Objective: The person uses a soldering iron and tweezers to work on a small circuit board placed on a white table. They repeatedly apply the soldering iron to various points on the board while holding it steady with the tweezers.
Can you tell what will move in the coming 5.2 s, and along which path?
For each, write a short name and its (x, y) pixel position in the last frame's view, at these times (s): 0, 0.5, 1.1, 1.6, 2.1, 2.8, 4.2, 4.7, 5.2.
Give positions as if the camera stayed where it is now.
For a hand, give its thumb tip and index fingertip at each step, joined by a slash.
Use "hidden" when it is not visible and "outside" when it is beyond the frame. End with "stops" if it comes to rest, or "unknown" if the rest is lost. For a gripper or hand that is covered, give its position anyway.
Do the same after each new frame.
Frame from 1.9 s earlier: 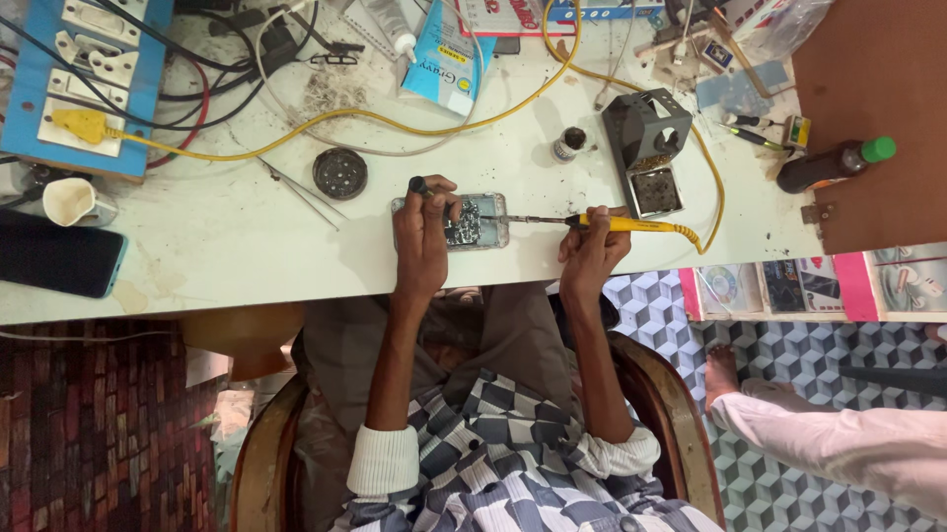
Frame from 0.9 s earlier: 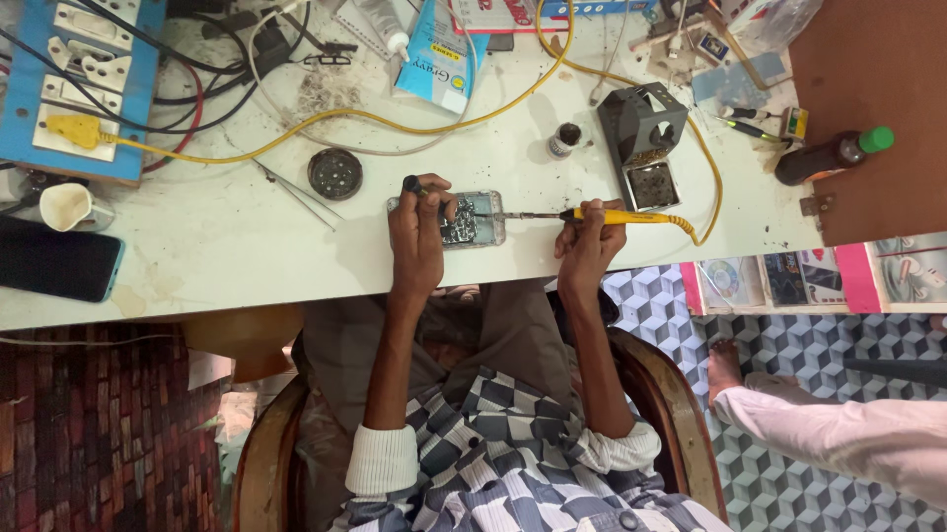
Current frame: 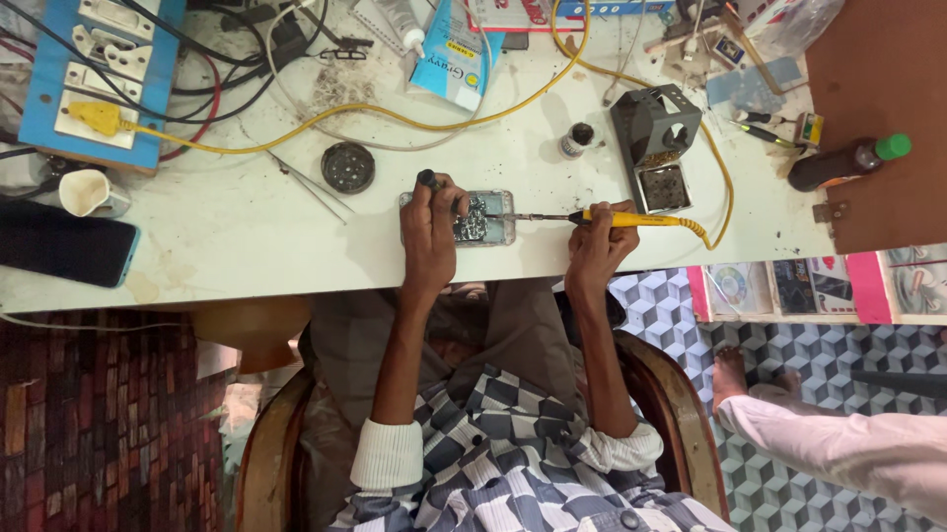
yellow soldering iron: (596, 217) (600, 217) (602, 223) (603, 212) (604, 212) (604, 222) (621, 210) (609, 207) (642, 208)
small black-handled tool: (428, 179) (462, 216) (441, 219) (442, 220) (442, 144) (430, 137) (453, 172) (448, 178) (417, 173)
opened phone with exposed circuit board: (462, 220) (462, 220) (462, 220) (462, 220) (475, 214) (480, 225) (495, 223) (489, 226) (483, 223)
left hand: (449, 184)/(458, 195) (466, 215)/(475, 224) (458, 212)/(471, 216) (459, 215)/(473, 221) (458, 150)/(467, 160) (445, 147)/(457, 158) (471, 184)/(481, 189) (466, 187)/(478, 190) (434, 179)/(452, 193)
right hand: (607, 205)/(601, 218) (608, 202)/(603, 221) (611, 207)/(607, 223) (614, 196)/(603, 212) (612, 197)/(603, 210) (612, 209)/(604, 225) (635, 209)/(610, 201) (611, 202)/(603, 202) (651, 198)/(633, 208)

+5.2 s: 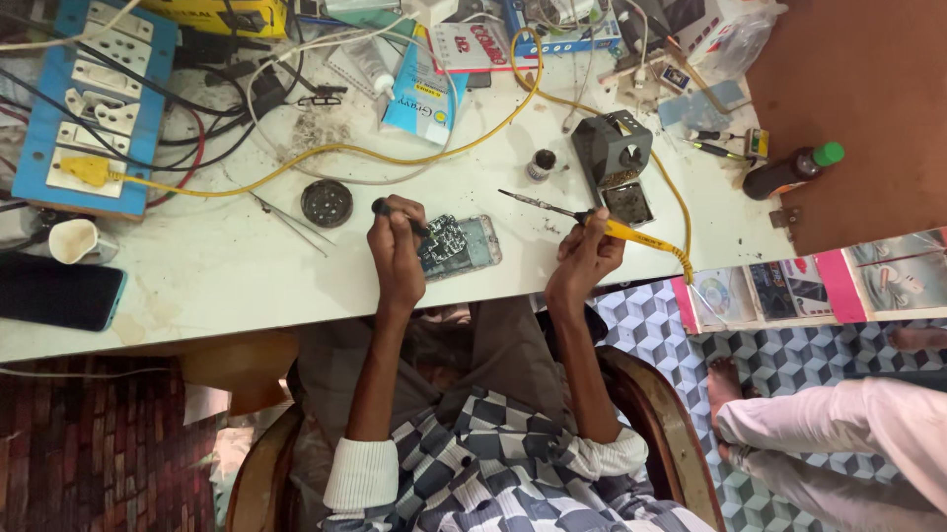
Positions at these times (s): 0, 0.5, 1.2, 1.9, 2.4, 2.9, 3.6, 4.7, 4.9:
yellow soldering iron: (599, 223) (591, 225) (581, 234) stops
small black-handled tool: (382, 207) (405, 196) (412, 194) (414, 199) (419, 201) (417, 201) (419, 200) (412, 209) (409, 210)
left hand: (398, 211)/(418, 223) (419, 203)/(437, 216) (430, 201)/(443, 210) (432, 204)/(445, 210) (438, 206)/(447, 212) (436, 205)/(449, 212) (437, 205)/(450, 211) (431, 213)/(442, 219) (430, 214)/(442, 221)
right hand: (605, 213)/(592, 224) (596, 211)/(586, 220) (591, 216)/(575, 229) (589, 220)/(580, 225) (590, 219)/(578, 227) (591, 217)/(582, 222) (590, 217)/(578, 228) (578, 222)/(566, 233) (577, 218)/(564, 233)

